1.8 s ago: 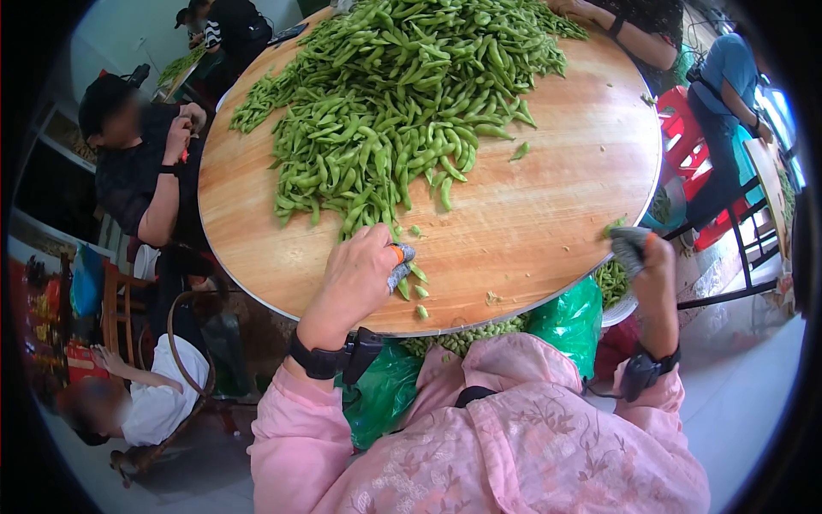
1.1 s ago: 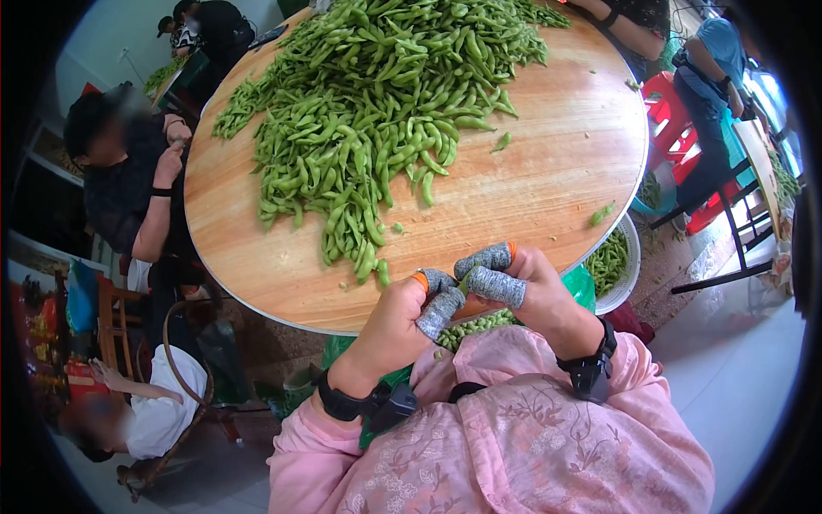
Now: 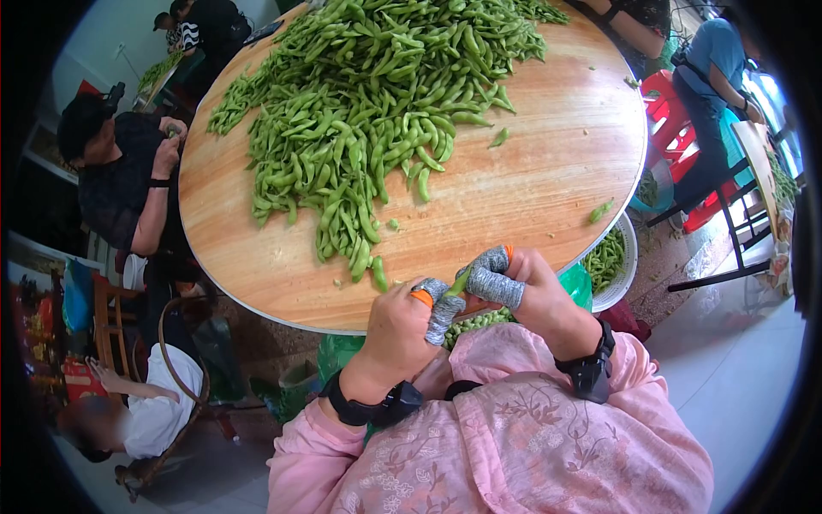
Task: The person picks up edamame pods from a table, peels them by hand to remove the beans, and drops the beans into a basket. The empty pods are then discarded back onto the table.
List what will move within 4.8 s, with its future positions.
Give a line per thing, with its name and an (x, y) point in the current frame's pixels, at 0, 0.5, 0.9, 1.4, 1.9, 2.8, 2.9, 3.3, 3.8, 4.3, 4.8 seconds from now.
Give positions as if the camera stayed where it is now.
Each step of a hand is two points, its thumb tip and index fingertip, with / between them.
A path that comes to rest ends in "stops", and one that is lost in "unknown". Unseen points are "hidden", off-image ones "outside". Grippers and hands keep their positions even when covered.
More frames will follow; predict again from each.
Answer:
green edamame pod: (459, 284) (454, 282) (440, 292) (446, 300) hidden hidden hidden hidden hidden hidden hidden
green edamame pod: (379, 274) (379, 274) (379, 274) (379, 274) (373, 268) (460, 285) (459, 275) (463, 279) (456, 285) (455, 306) hidden
left hand: (448, 305)/(446, 292) (456, 298)/(452, 296) (424, 275)/(438, 290) (450, 312)/(458, 312) (384, 276)/(366, 277) (452, 304)/(446, 300) (451, 298)/(445, 290) (449, 304)/(446, 287) (441, 297)/(444, 295) (453, 314)/(456, 311) (372, 278)/(358, 263)
right hand: (472, 280)/(465, 289) (469, 277)/(457, 287) (460, 310)/(455, 291) (468, 313)/(459, 305) (621, 233)/(622, 217) (496, 285)/(477, 269) (488, 279)/(482, 265) (484, 275)/(476, 294) (470, 291)/(465, 290) (469, 309)/(469, 315) (615, 243)/(615, 230)

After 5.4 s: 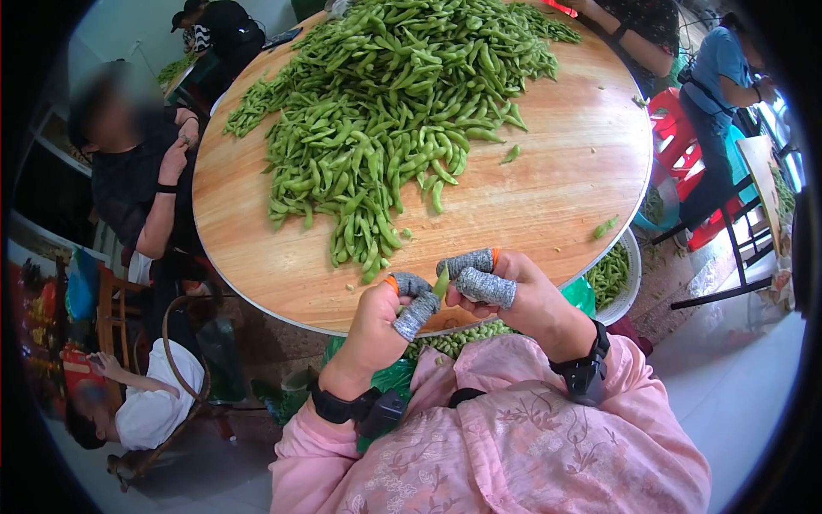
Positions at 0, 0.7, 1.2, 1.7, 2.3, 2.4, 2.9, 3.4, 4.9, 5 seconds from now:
green edamame pod: (442, 281) (452, 292) (443, 297) (445, 288) (452, 291) (450, 292) (447, 283) (442, 289) (612, 214) (612, 214)
left hand: (430, 302)/(431, 297) (451, 312)/(440, 299) (420, 285)/(443, 310) (449, 311)/(447, 299) (459, 309)/(461, 310) (448, 305)/(455, 310) (452, 306)/(452, 302) (436, 287)/(448, 290) (457, 305)/(463, 279) (423, 259)/(411, 236)
right hand: (466, 275)/(451, 285) (473, 274)/(466, 285) (466, 300)/(461, 301) (473, 291)/(464, 300) (465, 303)/(460, 301) (462, 306)/(458, 304) (463, 297)/(460, 298) (465, 318)/(462, 305) (627, 246)/(625, 233) (599, 253)/(598, 241)

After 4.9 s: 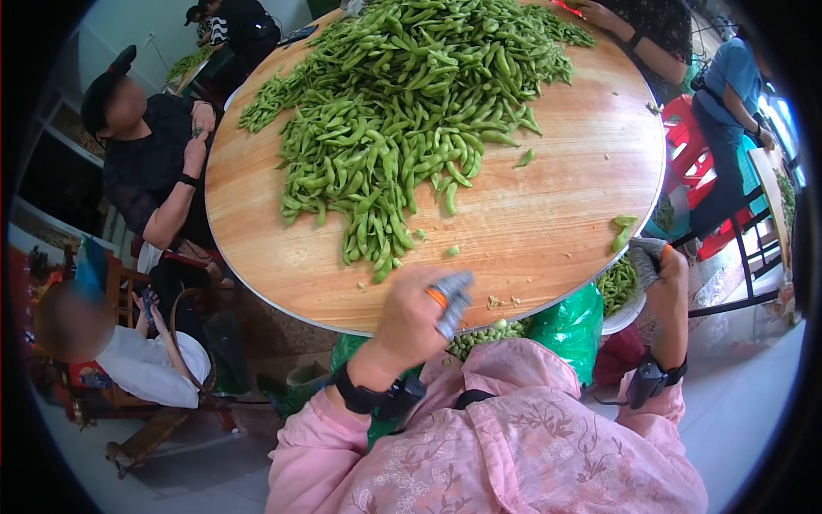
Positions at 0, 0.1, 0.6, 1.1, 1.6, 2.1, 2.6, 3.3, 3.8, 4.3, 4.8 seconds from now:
green edamame pod: hidden hidden hidden (469, 274) (472, 272) (470, 276) (473, 283) (472, 285) (465, 307) (473, 315) hidden
left hand: (468, 307)/(475, 281) (436, 260)/(424, 237) (401, 245)/(390, 232) (470, 296)/(475, 281) (447, 305)/(447, 287) (463, 306)/(459, 300) (453, 297)/(460, 303) (468, 308)/(470, 308) (475, 326)/(466, 307) (471, 327)/(477, 317) (414, 248)/(420, 225)
right hand: (637, 254)/(635, 241) (609, 260)/(608, 248) (506, 287)/(501, 273) (485, 271)/(475, 279) (488, 279)/(482, 296) (483, 283)/(478, 293) (480, 297)/(473, 302) (480, 301)/(479, 308) (481, 317)/(484, 319) (503, 326)/(493, 322) (618, 241)/(618, 224)

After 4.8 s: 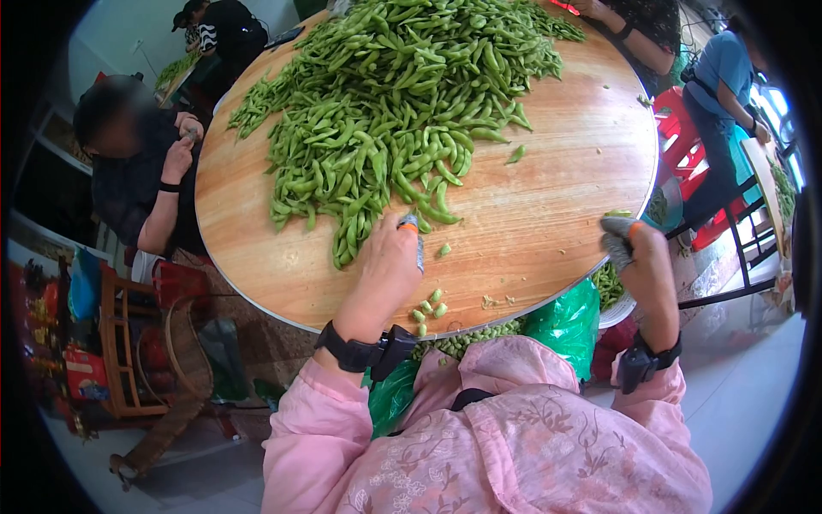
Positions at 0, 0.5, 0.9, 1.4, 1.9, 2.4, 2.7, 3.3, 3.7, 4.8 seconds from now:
green edamame pod: (386, 276) (386, 276) (379, 272) (372, 268) (452, 296) (460, 293) (463, 298) (460, 295) (468, 312) hidden
left hand: (406, 249)/(410, 226) (457, 353)/(465, 326) (392, 279)/(376, 267) (365, 288)/(357, 280) (438, 315)/(436, 295) (442, 318)/(439, 301) (440, 321)/(440, 304) (461, 313)/(458, 305) (461, 324)/(466, 320) (435, 304)/(443, 302)
right hand: (612, 236)/(612, 219) (470, 269)/(461, 246) (487, 344)/(477, 338) (433, 316)/(422, 305) (463, 300)/(449, 300) (477, 297)/(462, 310) (474, 297)/(467, 305) unknown

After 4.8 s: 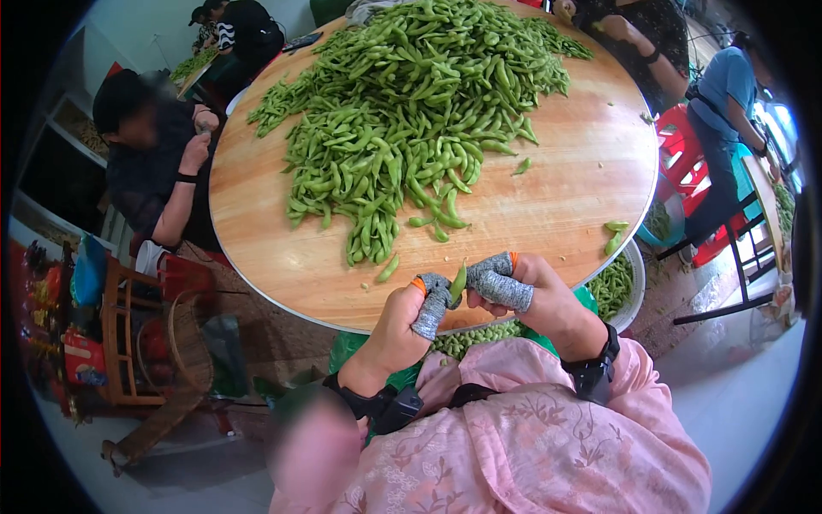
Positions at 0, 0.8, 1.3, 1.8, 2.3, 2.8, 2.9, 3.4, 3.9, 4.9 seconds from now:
green edamame pod: (457, 284) (459, 293) (460, 302) (478, 310) (535, 292) (583, 275) stops
green edamame pod: (388, 269) (388, 269) (388, 269) (388, 269) (397, 268) (456, 296) (461, 291) (466, 291) (462, 291) hidden
left hand: (444, 299)/(451, 298) (455, 309)/(450, 299) (463, 314)/(463, 314) (457, 320)/(467, 313) (393, 284)/(384, 273) (456, 313)/(455, 300) (458, 312)/(457, 300) (454, 314)/(454, 300) (458, 308)/(457, 309) (432, 280)/(431, 259)
right hand: (483, 276)/(475, 293) (472, 294)/(472, 304) (474, 304)/(474, 307) (489, 312)/(486, 313) (560, 278)/(556, 268) (469, 288)/(457, 292) (481, 280)/(469, 287) (479, 291)/(474, 304) (476, 296)/(474, 297) (608, 287)/(607, 276)

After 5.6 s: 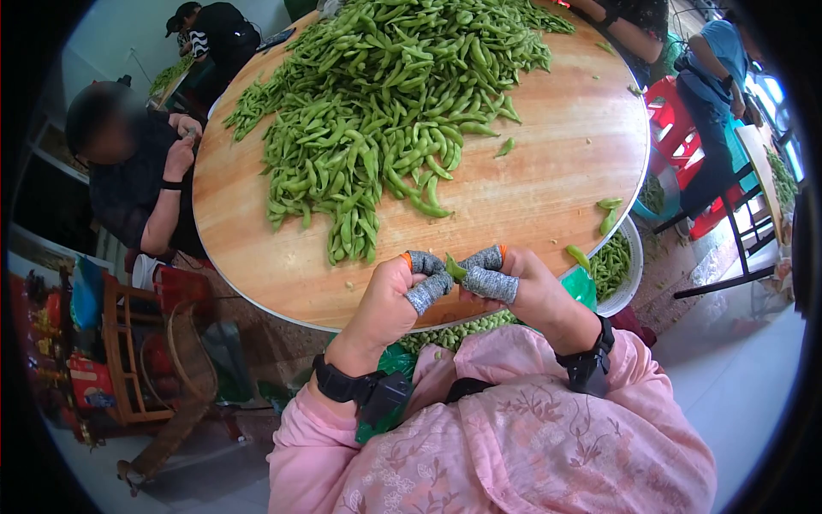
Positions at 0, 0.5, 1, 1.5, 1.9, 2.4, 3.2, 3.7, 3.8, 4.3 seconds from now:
green edamame pod: (455, 269) (461, 278) (462, 271) (461, 280) (465, 282) (463, 290) (615, 186) stops
green edamame pod: (430, 208) (430, 208) (430, 208) (430, 208) (430, 208) (430, 208) (430, 208) (430, 208) (435, 212) (459, 237)
left hand: (444, 280)/(446, 275) (449, 290)/(451, 290) (455, 291)/(451, 283) (442, 305)/(443, 285) (441, 317)/(438, 311) (450, 305)/(448, 297) (354, 281)/(354, 266) (439, 287)/(448, 264) (426, 239)/(432, 217) (448, 253)/(447, 246)
right hand: (468, 276)/(464, 288) (469, 284)/(471, 299) (471, 277)/(471, 296) (472, 289)/(464, 302) (472, 291)/(460, 301) (471, 302)/(461, 302) (637, 225)/(635, 210) (658, 223)/(658, 216) (640, 225)/(639, 215) (501, 264)/(490, 260)

